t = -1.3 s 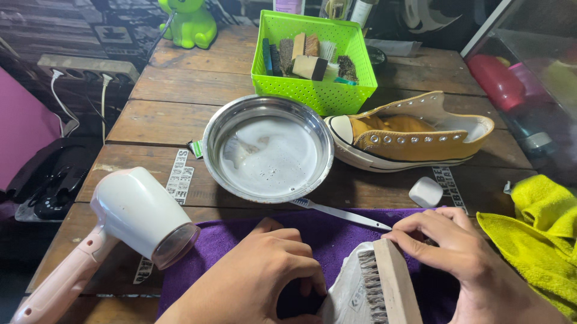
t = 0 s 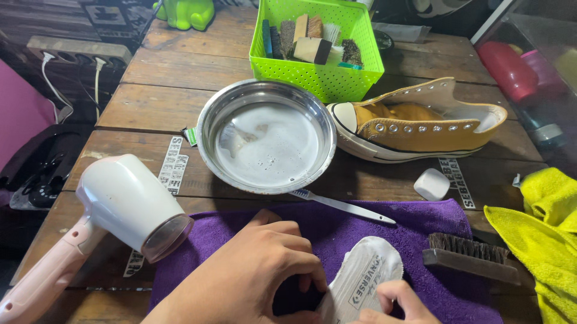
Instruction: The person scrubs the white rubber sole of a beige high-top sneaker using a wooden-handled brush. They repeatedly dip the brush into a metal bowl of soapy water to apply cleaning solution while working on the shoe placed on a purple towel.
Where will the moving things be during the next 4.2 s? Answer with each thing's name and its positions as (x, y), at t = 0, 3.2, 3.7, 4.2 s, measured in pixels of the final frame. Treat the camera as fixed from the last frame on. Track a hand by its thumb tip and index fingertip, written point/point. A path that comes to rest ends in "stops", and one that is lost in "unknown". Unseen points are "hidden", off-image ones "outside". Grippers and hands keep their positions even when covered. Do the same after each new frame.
white Converse insole: (359, 290) (323, 311) stops
left hand: (323, 319)/(317, 299) (294, 300)/(296, 280) (294, 305)/(297, 292) (284, 295)/(297, 290)

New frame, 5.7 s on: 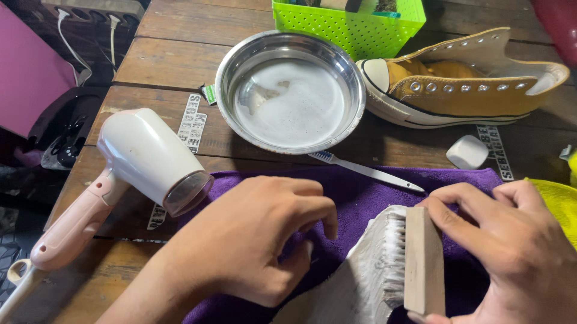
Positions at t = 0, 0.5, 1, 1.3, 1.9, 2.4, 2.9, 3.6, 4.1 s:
light wooden scrub brush: (417, 261) (410, 291) (394, 294) (419, 285) (431, 269) (428, 286) (426, 287) (432, 255) (415, 249)
white Converse insole: (356, 283) (372, 278) (368, 278) (377, 272) (379, 273) (379, 273) (383, 274) (372, 274) (363, 272)
left hand: (292, 259)/(322, 241) (338, 271)/(343, 260) (340, 273)/(362, 243) (339, 279)/(369, 236) (342, 278)/(365, 234) (338, 283)/(366, 234) (341, 282)/(370, 232) (334, 293)/(368, 205) (329, 291)/(367, 209)
right hand: (417, 323)/(427, 213) (444, 316)/(416, 246) (413, 280)/(393, 248) (451, 298)/(427, 235) outside/(448, 231) (446, 321)/(445, 238) outside/(428, 247) (447, 319)/(423, 204) (420, 311)/(418, 217)

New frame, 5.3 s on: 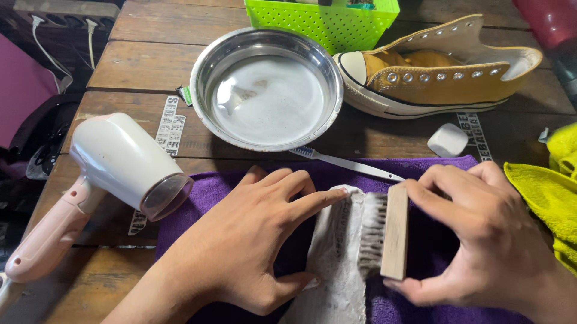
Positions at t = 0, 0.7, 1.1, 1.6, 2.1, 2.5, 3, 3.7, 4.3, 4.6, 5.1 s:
light wooden scrub brush: (389, 232) (387, 271) (385, 268) (383, 254) (380, 289) (386, 276) (382, 231) (375, 258) (377, 280) (385, 269) (384, 247)
left hand: (310, 289)/(353, 190) (312, 288)/(353, 191) (309, 287)/(352, 191) (310, 286)/(352, 191) (310, 288)/(352, 191) (312, 286)/(339, 184) (313, 284)/(340, 188) (308, 286)/(339, 189) (294, 287)/(341, 188) (289, 283)/(340, 187) (276, 272)/(335, 180)
right hand: (392, 291)/(398, 199) (395, 317)/(382, 209) (394, 313)/(382, 208) (385, 315)/(386, 216) outside/(382, 233) outside/(380, 217) (380, 292)/(393, 199) outside/(386, 213) (406, 313)/(382, 226) outside/(380, 211) (386, 309)/(385, 199)

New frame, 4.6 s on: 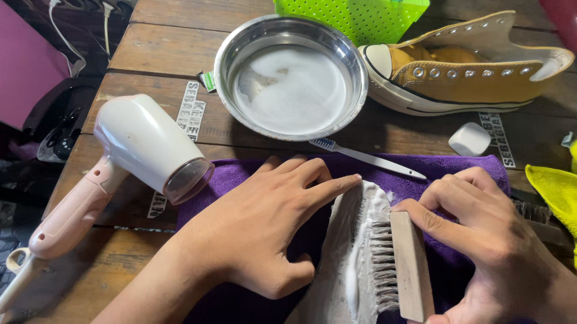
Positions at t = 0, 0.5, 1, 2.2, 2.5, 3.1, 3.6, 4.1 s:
light wooden scrub brush: (404, 265) (404, 243) (393, 287) (391, 250) (395, 252) (399, 229) (395, 253) (437, 224)
left hand: (307, 274)/(362, 180) (294, 262)/(358, 173) (323, 268)/(364, 200) (322, 270)/(360, 194) (321, 271)/(363, 193) (321, 275)/(362, 195) (319, 271)/(359, 192) (334, 246)/(348, 183)
right hand: outside/(401, 207) (403, 305)/(407, 195) (434, 318)/(395, 233) (386, 295)/(393, 201) (390, 289)/(394, 200) (401, 308)/(394, 202) (395, 289)/(387, 210) (437, 286)/(446, 166)

